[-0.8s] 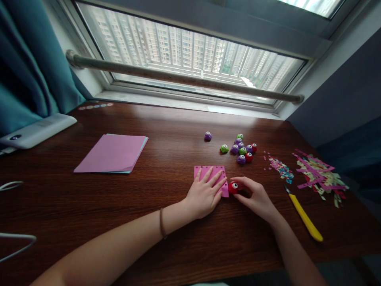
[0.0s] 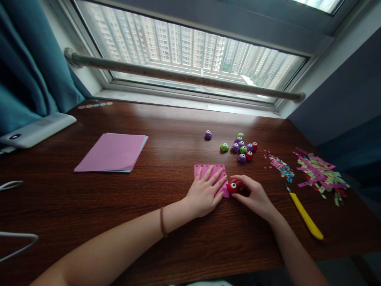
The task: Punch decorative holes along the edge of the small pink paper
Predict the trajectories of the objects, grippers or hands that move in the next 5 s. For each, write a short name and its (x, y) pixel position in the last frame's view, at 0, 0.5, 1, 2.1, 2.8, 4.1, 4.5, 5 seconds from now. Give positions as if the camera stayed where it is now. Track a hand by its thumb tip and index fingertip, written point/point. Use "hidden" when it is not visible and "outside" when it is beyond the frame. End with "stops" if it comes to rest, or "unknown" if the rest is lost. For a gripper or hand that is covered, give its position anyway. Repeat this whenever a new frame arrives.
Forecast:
red one-eyed craft punch: (233, 188) (230, 190) (229, 191) (228, 194) (227, 192) (242, 173) (242, 162) (237, 164)
left hand: (224, 193)/(228, 177) (223, 192)/(228, 177) (222, 191)/(228, 177) (225, 196)/(234, 181) (224, 196)/(232, 184) (223, 194)/(228, 176) stops
right hand: (235, 194)/(231, 179) (236, 195)/(231, 179) (234, 196)/(230, 179) (231, 185)/(231, 169) (230, 185)/(229, 173) (239, 179)/(241, 173) (242, 169)/(245, 163) (231, 187)/(232, 188)

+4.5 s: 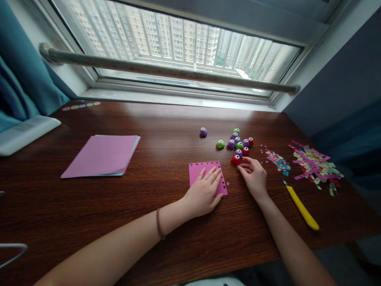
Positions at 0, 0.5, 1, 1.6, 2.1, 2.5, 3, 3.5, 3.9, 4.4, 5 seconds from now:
purple one-eyed craft punch: (203, 133) (203, 133) (203, 133) (203, 133) (202, 133) (225, 155) (231, 186) (229, 190) (227, 190) stops
tiny pink paper cutout: (228, 184) (227, 186) (261, 155) hidden hidden hidden hidden hidden hidden hidden hidden
left hand: (224, 195)/(224, 174) (223, 196)/(224, 176) (223, 196)/(224, 176) (223, 196)/(224, 175) (223, 196)/(223, 176) (222, 196)/(225, 177) (220, 187)/(225, 178) (219, 186)/(224, 177) (220, 188)/(223, 176) (216, 192)/(222, 174) (220, 193)/(225, 175)
right hand: (239, 166)/(241, 160) (228, 185)/(229, 185) (260, 155)/(261, 154) (240, 133)/(239, 133) (204, 135)/(200, 129) (226, 158)/(228, 147) (235, 190)/(235, 175) (231, 194)/(232, 177) (230, 195)/(230, 178) (231, 196)/(229, 178) (231, 190)/(230, 174)

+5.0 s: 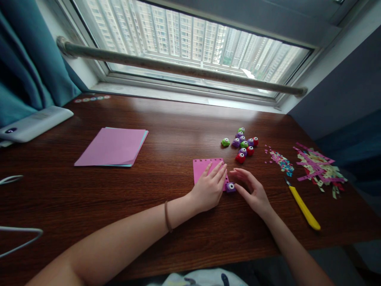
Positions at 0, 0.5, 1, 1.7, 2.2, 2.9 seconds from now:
purple one-eyed craft punch: (230, 188) (230, 189) (231, 188) (238, 173) (239, 166) (239, 167)
left hand: (224, 188)/(229, 171) (227, 194)/(235, 181) (226, 196)/(234, 181) (216, 180)/(224, 167) (221, 185)/(226, 168) (224, 184)/(229, 172)
right hand: (236, 186)/(235, 170) (232, 184)/(230, 168) (230, 182)/(228, 171) (238, 178)/(238, 170) (237, 170)/(242, 162) (233, 180)/(230, 182)

